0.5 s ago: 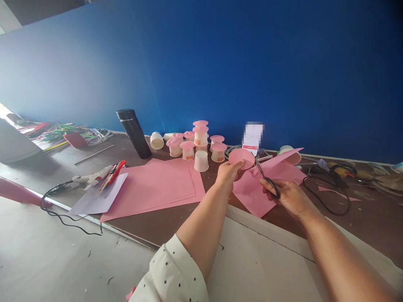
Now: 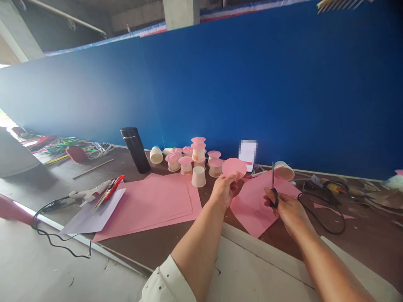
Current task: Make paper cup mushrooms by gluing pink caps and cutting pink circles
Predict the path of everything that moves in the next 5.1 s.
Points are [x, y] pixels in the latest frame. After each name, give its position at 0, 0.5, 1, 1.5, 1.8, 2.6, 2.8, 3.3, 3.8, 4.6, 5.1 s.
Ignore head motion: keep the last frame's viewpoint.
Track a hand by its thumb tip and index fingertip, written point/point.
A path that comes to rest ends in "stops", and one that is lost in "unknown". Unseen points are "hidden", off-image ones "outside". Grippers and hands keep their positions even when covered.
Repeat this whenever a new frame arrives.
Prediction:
black-handled scissors: [273, 188] [269, 189] [265, 191] [269, 190] [264, 191] stops
pink paper circle: [234, 169] [235, 166] [244, 177] [243, 179] [246, 176] stops
left hand: [239, 172]/[235, 174] [240, 172]/[237, 174] [249, 181]/[243, 182] [252, 184]/[244, 182] [248, 180]/[244, 182] [247, 179]/[244, 181] [247, 179]/[244, 181] [248, 179]/[243, 183] [249, 179]/[244, 184] [250, 179]/[245, 183] [250, 179]/[246, 182]
right hand: [265, 190]/[264, 198] [260, 192]/[260, 202] [258, 192]/[260, 205] [261, 192]/[260, 200] [258, 193]/[257, 201] [260, 192]/[254, 201] [260, 192]/[254, 202] stops

